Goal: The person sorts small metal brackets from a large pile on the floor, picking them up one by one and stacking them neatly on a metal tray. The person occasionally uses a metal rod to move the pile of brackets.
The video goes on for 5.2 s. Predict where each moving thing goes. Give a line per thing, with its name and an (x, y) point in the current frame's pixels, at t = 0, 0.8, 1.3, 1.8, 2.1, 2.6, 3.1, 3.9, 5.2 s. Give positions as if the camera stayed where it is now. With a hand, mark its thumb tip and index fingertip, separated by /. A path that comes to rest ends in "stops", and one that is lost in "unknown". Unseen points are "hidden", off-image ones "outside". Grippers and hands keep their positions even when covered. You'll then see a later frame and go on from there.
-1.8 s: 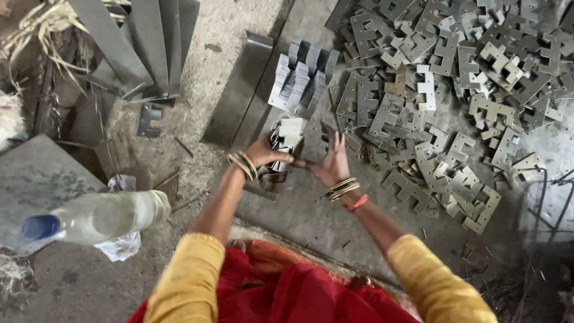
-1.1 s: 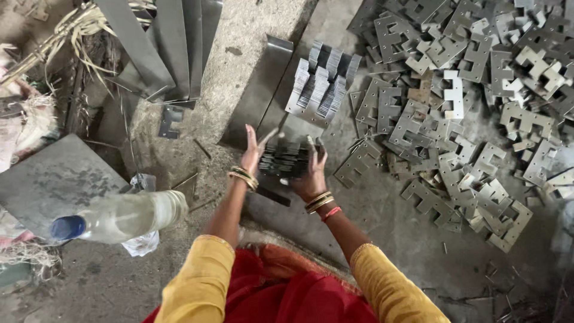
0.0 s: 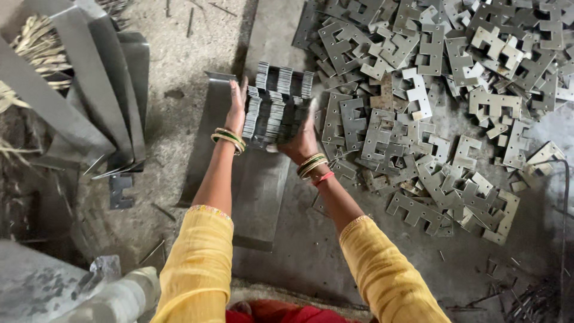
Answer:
bunch of E-shaped metal brackets: (272, 119) (266, 136) (266, 136) hidden hidden hidden hidden hidden hidden
bunch of E-shaped metal brackets: hidden hidden hidden hidden hidden hidden hidden (369, 230) (359, 251)
left hand: (229, 81)/(244, 76) (291, 131)/(285, 113) (341, 155)/(338, 130) (333, 136)/(348, 117) (336, 138)/(350, 127) (346, 153)/(355, 147) (327, 167)/(338, 161) (362, 208)/(358, 205) (353, 221)/(367, 229)
right hand: (273, 143)/(317, 98) (341, 132)/(363, 99) (395, 224)/(407, 184) (477, 232)/(498, 212) (424, 256)/(451, 239) (411, 272)/(418, 258) (431, 270)/(428, 259) (440, 253)/(448, 225) (413, 260)/(394, 248)

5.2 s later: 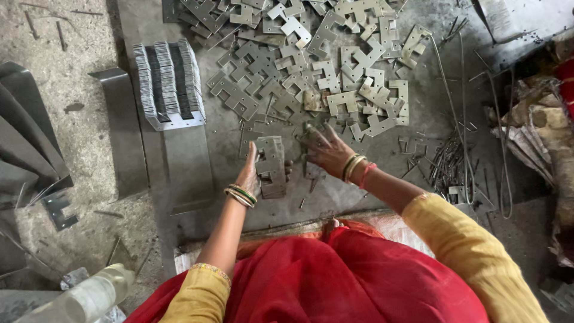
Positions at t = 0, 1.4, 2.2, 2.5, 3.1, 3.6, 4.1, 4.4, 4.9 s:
bunch of E-shaped metal brackets: (270, 167) (284, 174) (287, 170) (288, 165) (279, 171) (282, 176) (284, 175) stops
left hand: (250, 142)/(274, 147) (263, 152)/(296, 166) (265, 150)/(294, 158) (262, 152)/(287, 155) (258, 157)/(280, 161) (264, 161)/(288, 166) (261, 156)/(281, 162) (264, 152)/(296, 162) (285, 167)/(290, 165)
right hand: (320, 157)/(303, 154) (378, 121)/(369, 116) (350, 144)/(354, 133) (337, 158)/(332, 141) (336, 155)/(339, 142) (331, 137)/(332, 119) (370, 143)/(380, 122) (338, 156)/(337, 153) (329, 156)/(341, 131)

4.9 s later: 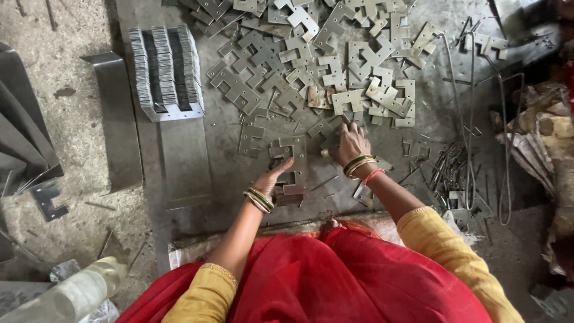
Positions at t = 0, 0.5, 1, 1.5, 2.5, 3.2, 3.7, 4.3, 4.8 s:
bunch of E-shaped metal brackets: (289, 170) (284, 168) (282, 172) (284, 168) (296, 174) (283, 165) (280, 159) (297, 163) (292, 162)
left hand: (287, 161)/(292, 159) (278, 155)/(296, 161) (259, 149)/(289, 155) (261, 149)/(293, 156) (269, 148)/(303, 156) (259, 145)/(292, 149) (258, 144)/(291, 148) (281, 152)/(300, 154) (265, 145)/(300, 149)
right hand: (332, 152)/(346, 127) (321, 150)/(328, 130) (344, 141)/(360, 121) (334, 133)/(337, 126) (324, 186)/(313, 173) (393, 172)/(383, 161) (329, 189)/(329, 181) (378, 127)/(389, 106) (370, 143)/(373, 116)

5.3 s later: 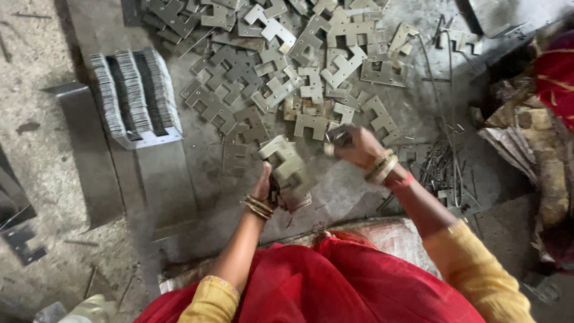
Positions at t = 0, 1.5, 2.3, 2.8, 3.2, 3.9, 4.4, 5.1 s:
bunch of E-shaped metal brackets: (286, 175) (274, 183) (285, 185) (284, 182) (278, 182) (269, 183) (268, 193) (268, 188)
left hand: (262, 163)/(287, 161) (250, 172)/(276, 165) (263, 171)/(282, 168) (266, 172)/(284, 174) (255, 167)/(281, 166) (249, 173)/(271, 171) (242, 170)/(264, 166) (240, 173)/(266, 167)
right hand: (326, 150)/(332, 137) (323, 147)/(320, 140) (327, 160)/(329, 151) (362, 145)/(371, 136) (320, 153)/(318, 132) (330, 149)/(335, 129) (318, 153)/(314, 146) (317, 139)/(317, 127)

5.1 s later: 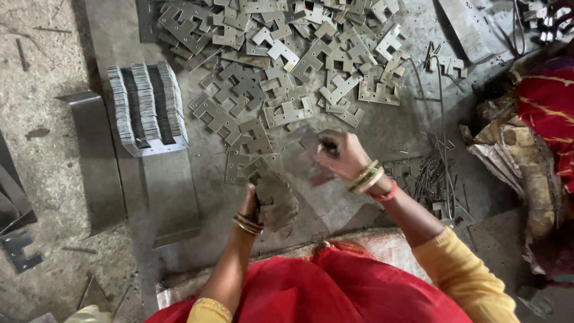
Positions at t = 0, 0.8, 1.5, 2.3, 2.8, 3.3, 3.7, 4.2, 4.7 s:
bunch of E-shaped metal brackets: (274, 199) (282, 187) (269, 187) (258, 191) (231, 181) (179, 195) (170, 209) (166, 198) (161, 200)
left hand: (248, 183)/(272, 179) (252, 181)/(278, 173) (246, 185)/(272, 179) (234, 190)/(264, 182) (210, 178)/(228, 170) (185, 211)/(176, 177) (180, 194)/(163, 178) (100, 187)/(141, 168) (103, 189)/(119, 184)
right hand: (324, 151)/(323, 139) (321, 164)/(318, 149) (323, 157)/(313, 142) (301, 129)/(305, 110) (242, 168)/(243, 130) (195, 206)/(205, 170) (196, 214)/(190, 174) (178, 216)/(168, 177) (173, 215)/(161, 182)

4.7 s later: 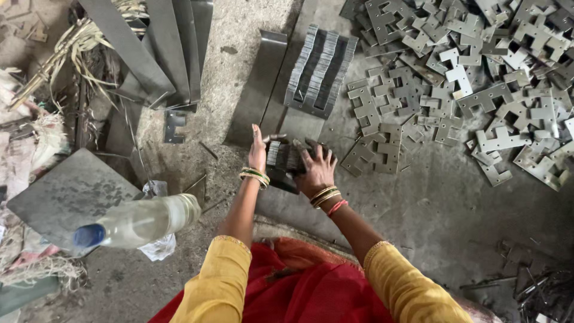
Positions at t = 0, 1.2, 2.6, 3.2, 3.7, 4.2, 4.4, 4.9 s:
bunch of E-shaped metal brackets: (284, 160) (348, 117) stops
bent metal rod: outside outside outside outside outside (556, 114) (552, 127) outside
left hand: (252, 128)/(256, 132) (339, 209)/(347, 168) (333, 217)/(347, 187) (331, 202)/(337, 191) (326, 201)/(335, 192) (345, 204)/(362, 172) (342, 208)/(359, 174) (333, 214)/(352, 183)
right hand: (292, 176)/(300, 145) (526, 214)/(538, 195) outside outside (571, 128)/outside (488, 179)/(511, 170) (486, 194)/(510, 187) (564, 198)/(573, 195)

